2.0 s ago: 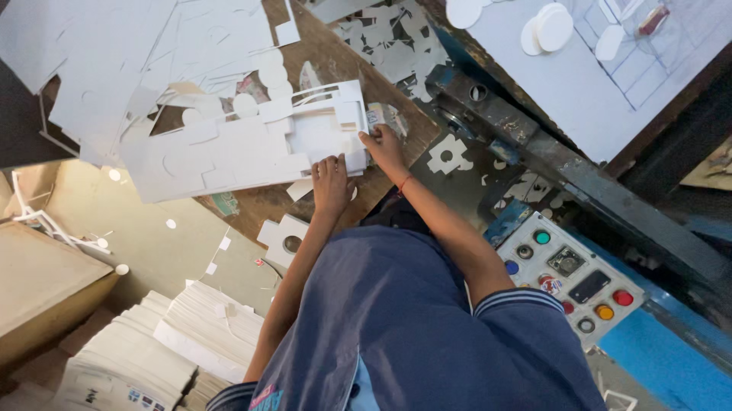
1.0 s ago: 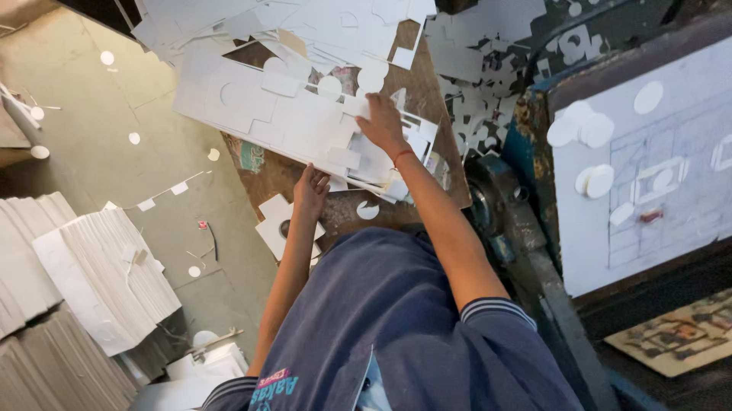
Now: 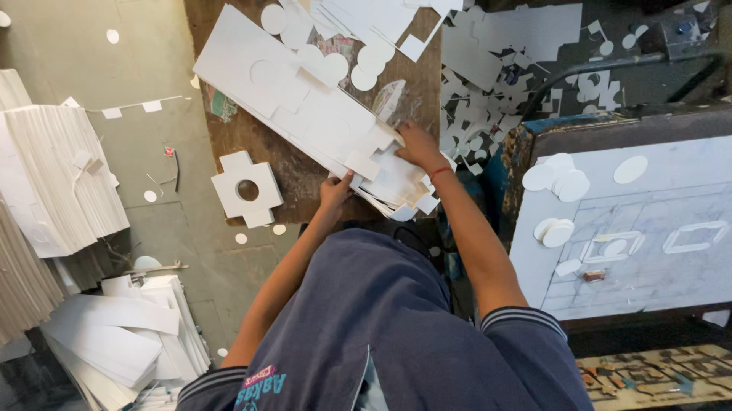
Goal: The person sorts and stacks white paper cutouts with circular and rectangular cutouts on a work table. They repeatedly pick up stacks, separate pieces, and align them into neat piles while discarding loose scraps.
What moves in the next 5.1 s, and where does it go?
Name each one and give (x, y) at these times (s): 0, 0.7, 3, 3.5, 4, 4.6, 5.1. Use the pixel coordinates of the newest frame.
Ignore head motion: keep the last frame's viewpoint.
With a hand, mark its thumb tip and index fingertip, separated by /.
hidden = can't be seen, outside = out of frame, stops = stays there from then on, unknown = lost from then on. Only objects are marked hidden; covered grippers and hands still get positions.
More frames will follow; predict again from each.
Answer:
white cross-shaped cutout with round hole: hidden hidden (330, 79) (314, 183) (317, 222) (323, 235) (284, 218)
white cross-shaped cutout with round hole: hidden hidden hidden hidden hidden (350, 182) (310, 195)
left hand: (355, 160)/(356, 171) (333, 154)/(333, 156) (361, 139)/(390, 140) (349, 145)/(367, 150) (359, 165)/(357, 158) (311, 184)/(305, 189) (239, 198)/(264, 199)
right hand: (390, 153)/(391, 127) (386, 124)/(392, 111) unknown

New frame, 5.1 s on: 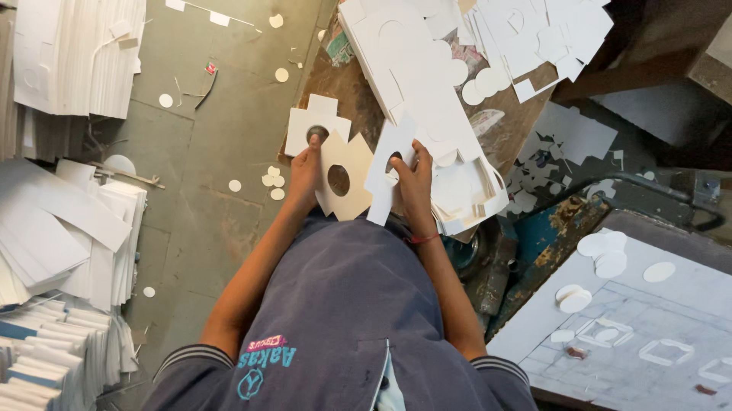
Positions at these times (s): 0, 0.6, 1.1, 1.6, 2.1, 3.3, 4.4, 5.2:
stack of long white die-cut sheets: (421, 108) (421, 108) (421, 108) (421, 108) (421, 108) (431, 99) (428, 94) (414, 83)
white cross-shaped cutout with round hole: (341, 178) (308, 190) (316, 135) hidden hidden hidden hidden hidden
white cross-shaped cutout with round hole: (391, 168) (309, 174) (321, 139) (318, 139) (312, 137) stops
left hand: (313, 139)/(329, 152) (340, 156)/(348, 168) (308, 146)/(291, 130) (315, 149)/(282, 115) (302, 140)/(275, 106) (396, 162)/(391, 158) (434, 168)/(433, 171) (392, 44)/(388, 44)
right hand: (398, 159)/(413, 139) (316, 164)/(321, 122) (337, 142)/(354, 119) (325, 146)/(355, 130) (440, 159)/(462, 156) (457, 149)/(472, 138) (458, 124)/(459, 136) (439, 121)/(429, 123)

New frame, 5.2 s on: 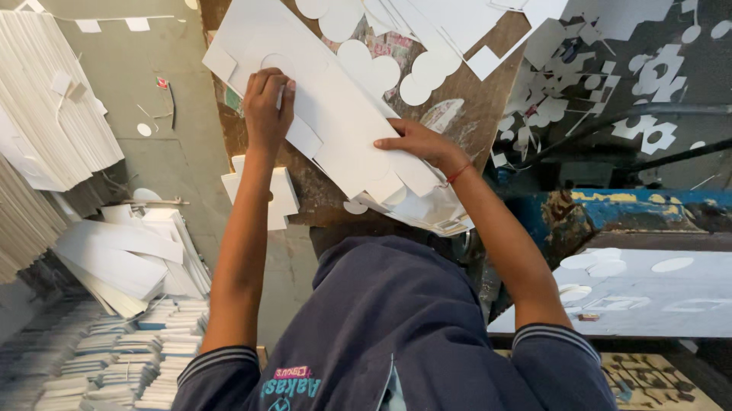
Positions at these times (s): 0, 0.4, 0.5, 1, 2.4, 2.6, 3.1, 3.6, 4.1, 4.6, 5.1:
stack of long white die-cut sheets: (334, 120) (330, 113) (326, 107) (321, 116) (332, 117) (332, 115) (349, 120) stops
thick bundle of cross-shaped white cutouts: hidden hidden hidden hidden (370, 145) (373, 138) (381, 143) (386, 146) (384, 158) (370, 189) (328, 215)
left hand: (290, 83)/(285, 86) (289, 71)/(281, 86) (297, 76)/(284, 89) (298, 71)/(288, 89) (289, 100)/(285, 108) (325, 161)/(316, 155) (369, 162)/(371, 158) (374, 160)/(373, 154) (372, 169)/(374, 163) (359, 206)/(359, 201) (321, 238)/(315, 217)
right hand: (380, 146)/(375, 136) (377, 159)/(364, 145) (376, 148)/(367, 134) (365, 132)/(355, 136) (371, 122)/(369, 122) (372, 112)/(370, 122) (356, 82)/(381, 91) (348, 88)/(371, 92) (344, 80)/(372, 88) (354, 106)/(381, 106) (352, 105)/(388, 88)

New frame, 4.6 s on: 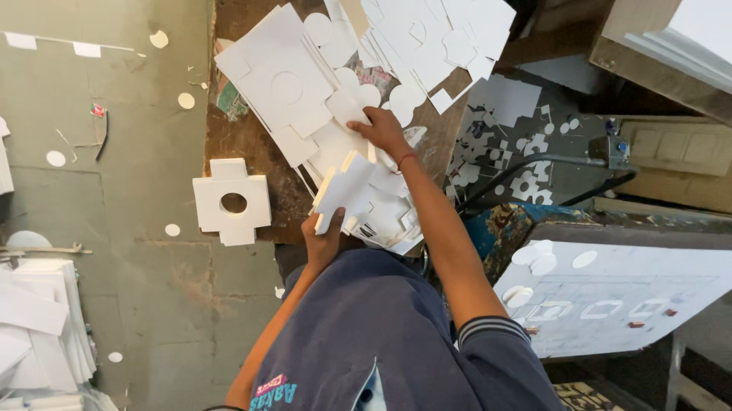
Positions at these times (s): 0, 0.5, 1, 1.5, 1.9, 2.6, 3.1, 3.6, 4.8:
thick bundle of cross-shaped white cutouts: (352, 194) (314, 213) (352, 204) (361, 184) (346, 225) (319, 240) (207, 287) (195, 348) outside
left hand: (342, 208)/(340, 206) (307, 234)/(298, 218) (339, 212)/(335, 199) (351, 191)/(345, 180) (330, 232)/(327, 224) (309, 261)/(300, 248) (207, 310)/(197, 316) (191, 371)/(189, 357) outside
right hand: (341, 120)/(362, 125) (342, 117)/(371, 109) (370, 207)/(375, 192) (375, 186)/(379, 176) (369, 218)/(366, 211) (333, 246)/(335, 224) (217, 291)/(218, 257) (196, 344)/(178, 330) outside/(124, 397)

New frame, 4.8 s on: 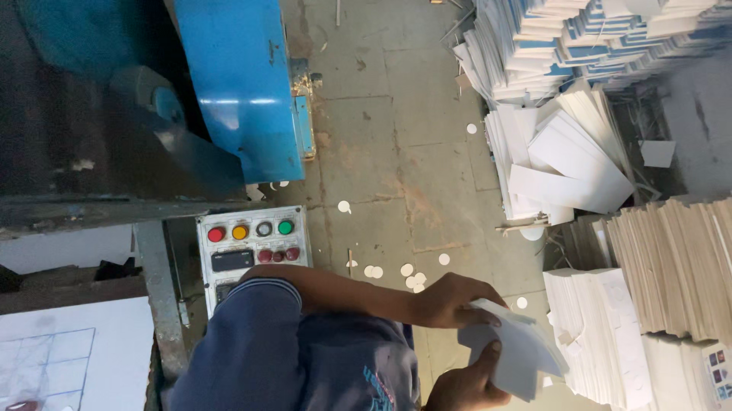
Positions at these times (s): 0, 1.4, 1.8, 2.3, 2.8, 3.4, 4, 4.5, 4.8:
thick bundle of cross-shaped white cutouts: (512, 346) (499, 380) (434, 364) (422, 362) (410, 362) (417, 410) outside outside outside
left hand: (493, 326)/(502, 307) (478, 356)/(492, 344) (439, 352)/(446, 339) (421, 351)/(430, 346) (423, 358)/(423, 348) (422, 377)/(410, 380) outside outside outside
right hand: (495, 347)/(501, 343) (485, 390)/(497, 389) (426, 380)/(443, 370) (411, 359)/(426, 352) (399, 354)/(415, 350) outside outside outside outside

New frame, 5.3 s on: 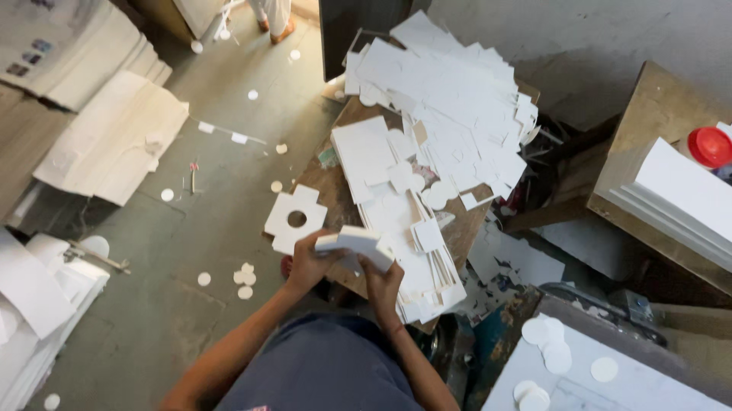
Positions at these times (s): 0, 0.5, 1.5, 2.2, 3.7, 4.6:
thick bundle of cross-shaped white cutouts: (356, 247) (362, 243) (367, 275) (358, 270) (351, 230) (349, 248)
small stack of white paper discs: hidden hidden (362, 278) (346, 276) (341, 248) (172, 239)
left hand: (348, 252)/(340, 242) (351, 239)/(346, 227) (353, 255)/(356, 252) (358, 289)/(347, 271) (327, 254)/(318, 246) (340, 250)/(325, 231)
right hand: (363, 257)/(369, 249) (370, 251)/(380, 236) (385, 301)/(366, 271) (370, 284)/(367, 272) (353, 244)/(361, 235) (350, 251)/(370, 238)

